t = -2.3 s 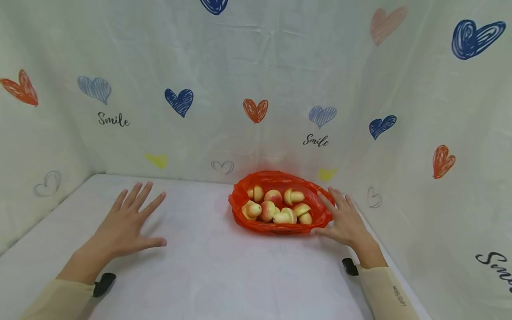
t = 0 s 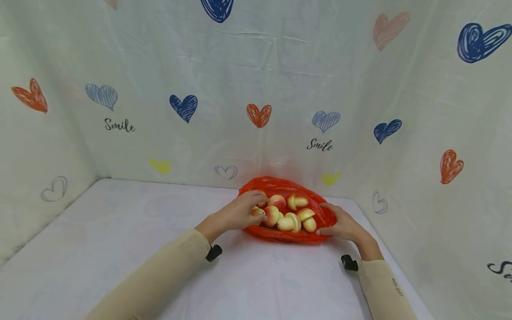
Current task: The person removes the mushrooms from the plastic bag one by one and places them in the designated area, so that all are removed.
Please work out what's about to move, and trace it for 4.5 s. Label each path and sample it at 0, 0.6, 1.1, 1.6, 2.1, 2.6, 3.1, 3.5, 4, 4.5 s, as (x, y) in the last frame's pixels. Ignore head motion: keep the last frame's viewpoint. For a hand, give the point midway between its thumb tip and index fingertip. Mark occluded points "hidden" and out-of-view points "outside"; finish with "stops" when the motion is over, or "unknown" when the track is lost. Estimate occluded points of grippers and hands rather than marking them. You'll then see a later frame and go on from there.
toy mushroom: (257, 213) (258, 212) (258, 211) (258, 213) (258, 214) (258, 214) (262, 214) (247, 208) (220, 200) (215, 204)
left hand: (267, 213) (265, 215) (263, 216) (261, 214) (260, 217) (262, 216) (264, 217) (248, 213) (221, 203) (216, 208)

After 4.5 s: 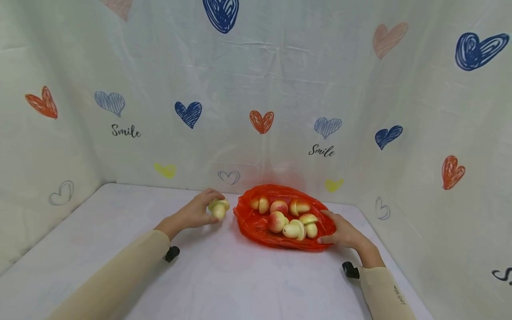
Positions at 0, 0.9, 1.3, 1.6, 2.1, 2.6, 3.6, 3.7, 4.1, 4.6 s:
left hand: (218, 212) (216, 213) (217, 213) (217, 212) (217, 210) (229, 208) (263, 221) (267, 222) (280, 227) (296, 228)

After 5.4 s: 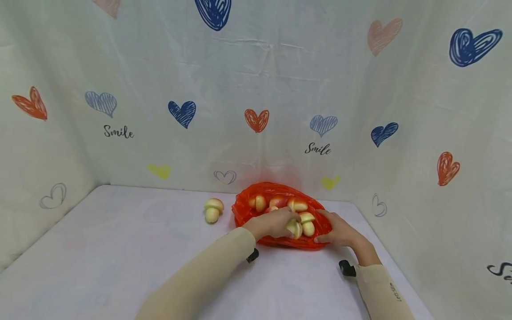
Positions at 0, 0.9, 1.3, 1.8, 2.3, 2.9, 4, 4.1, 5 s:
toy mushroom: (294, 228) (293, 229) (291, 231) (280, 232) (258, 229) (233, 219) (195, 206) stops
left hand: (295, 233) (294, 232) (291, 233) (280, 236) (258, 232) (233, 221) (194, 206) stops

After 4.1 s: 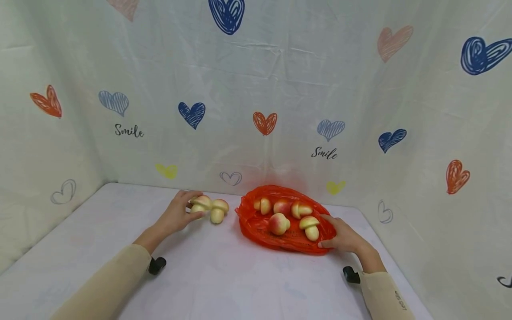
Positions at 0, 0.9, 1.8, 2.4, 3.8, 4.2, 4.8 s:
left hand: (198, 205) (197, 207) (198, 207) (197, 207) (233, 218) (262, 227) (282, 226)

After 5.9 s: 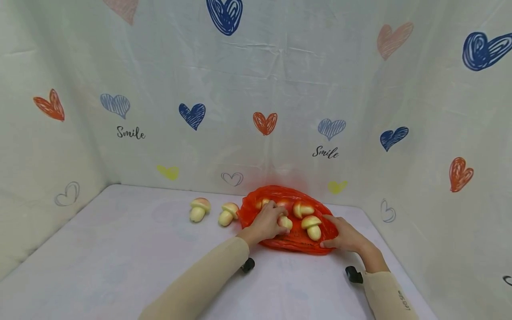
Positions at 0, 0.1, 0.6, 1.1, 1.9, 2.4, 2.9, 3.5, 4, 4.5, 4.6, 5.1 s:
toy mushroom: (284, 223) (284, 223) (285, 224) (283, 224) (286, 224) (287, 225) (288, 225) (288, 225) (287, 224) (274, 230) (268, 230) (238, 226)
left hand: (287, 226) (287, 226) (286, 224) (283, 222) (290, 227) (290, 228) (291, 229) (291, 228) (290, 227) (276, 233) (270, 234) (239, 229)

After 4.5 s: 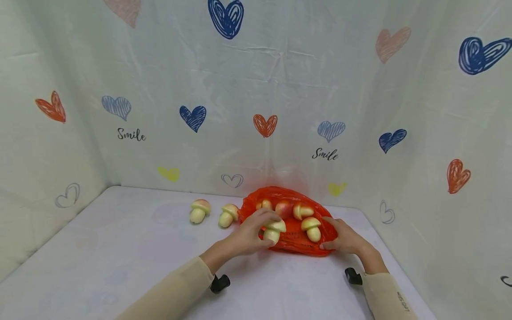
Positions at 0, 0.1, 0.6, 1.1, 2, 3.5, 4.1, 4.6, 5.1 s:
toy mushroom: (274, 231) (269, 231) (239, 227) (214, 222) (181, 209) stops
left hand: (276, 234) (270, 235) (239, 231) (213, 224) (178, 210) (179, 206) stops

